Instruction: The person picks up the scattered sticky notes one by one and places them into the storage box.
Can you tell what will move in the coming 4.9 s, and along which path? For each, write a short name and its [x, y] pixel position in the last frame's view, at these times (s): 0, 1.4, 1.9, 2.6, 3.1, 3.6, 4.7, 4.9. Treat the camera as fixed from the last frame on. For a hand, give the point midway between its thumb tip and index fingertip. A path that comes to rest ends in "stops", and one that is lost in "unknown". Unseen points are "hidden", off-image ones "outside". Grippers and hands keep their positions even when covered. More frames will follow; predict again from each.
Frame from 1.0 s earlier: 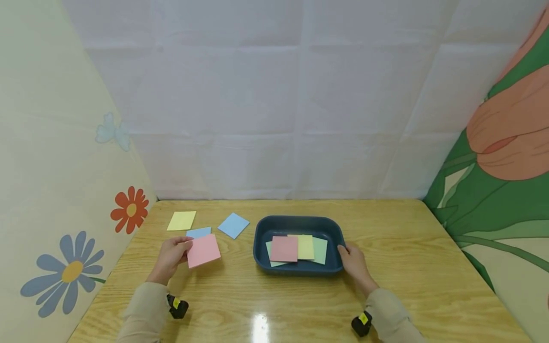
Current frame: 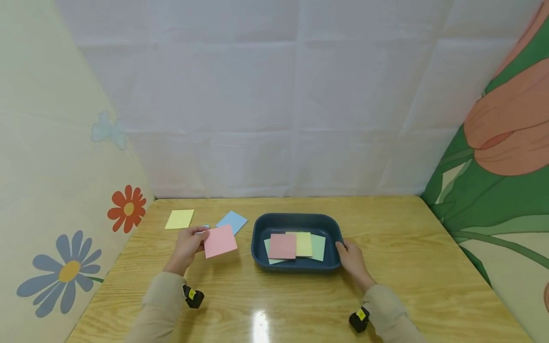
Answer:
pink sticky note pad: [220, 241] [251, 231] [260, 230] [276, 231] [289, 235] [294, 240] stops
left hand: [208, 232] [243, 221] [252, 219] [271, 219] [281, 224] [287, 227] [282, 221] [278, 219]

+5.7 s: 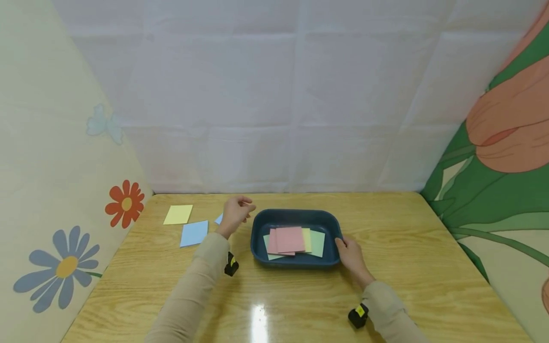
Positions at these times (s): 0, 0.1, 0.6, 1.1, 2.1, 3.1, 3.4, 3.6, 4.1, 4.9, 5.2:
blue sticky note pad: [220, 219] [220, 219] [220, 219] [220, 219] [220, 219] [231, 213] stops
left hand: [255, 206] [253, 205] [246, 197] [239, 196] [226, 209] [227, 223] [226, 222] [227, 222] [227, 221] [222, 218] [222, 217]

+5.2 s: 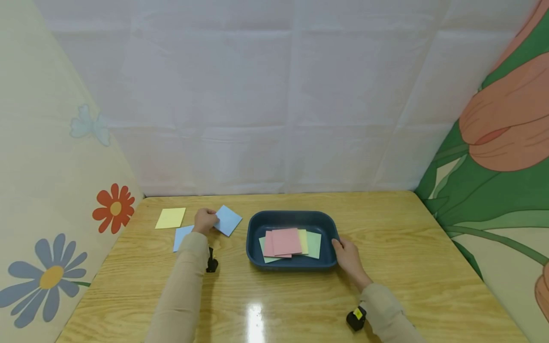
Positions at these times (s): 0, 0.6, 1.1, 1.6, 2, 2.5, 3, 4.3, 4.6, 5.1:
blue sticky note pad: [226, 220] [227, 216] [230, 211] [231, 205] [235, 203] [244, 201] [253, 206] [277, 226] [282, 232] [282, 237]
left hand: [216, 220] [219, 215] [220, 210] [222, 204] [227, 202] [235, 201] [245, 204] [270, 220] [276, 226] [274, 226]

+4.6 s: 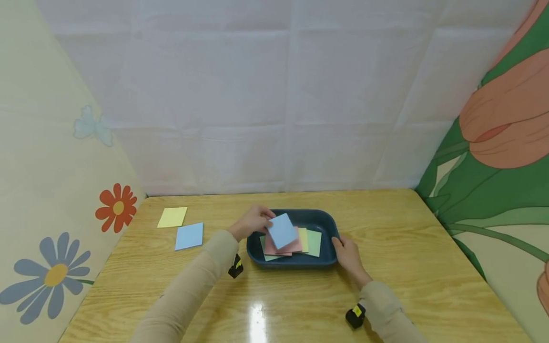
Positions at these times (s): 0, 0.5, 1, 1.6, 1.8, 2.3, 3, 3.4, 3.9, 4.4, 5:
left hand: [276, 224] [274, 225] [276, 223] [270, 219] [267, 219] [251, 217] [233, 219] [223, 222] [213, 224] [207, 225] [196, 228]

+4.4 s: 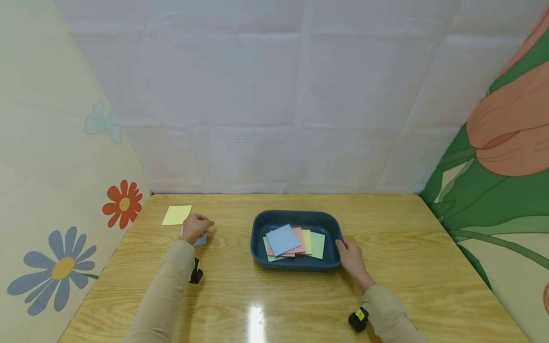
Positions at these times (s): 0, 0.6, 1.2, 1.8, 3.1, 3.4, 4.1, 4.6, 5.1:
blue sticky note pad: [199, 239] [199, 239] [199, 239] [196, 234] [197, 232] stops
left hand: [211, 224] [200, 226] [188, 232] [187, 234] [188, 234] [187, 233] [180, 233] [184, 230] [183, 228]

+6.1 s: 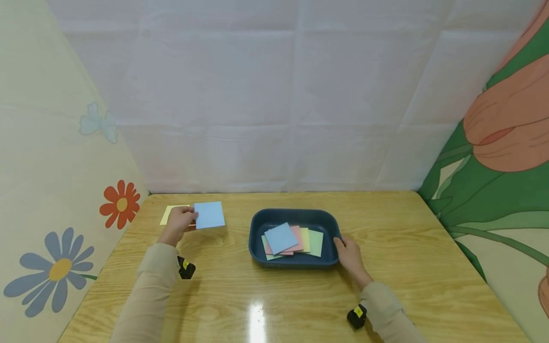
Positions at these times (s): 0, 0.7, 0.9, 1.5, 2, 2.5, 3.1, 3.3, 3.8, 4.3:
blue sticky note pad: [209, 214] [219, 210] [223, 210] [238, 212] [254, 213] [269, 220] [283, 230] [283, 231] [283, 236] [280, 236]
left hand: [197, 213] [207, 206] [211, 206] [227, 207] [243, 208] [261, 213] [275, 223] [275, 226] [274, 228] [273, 223]

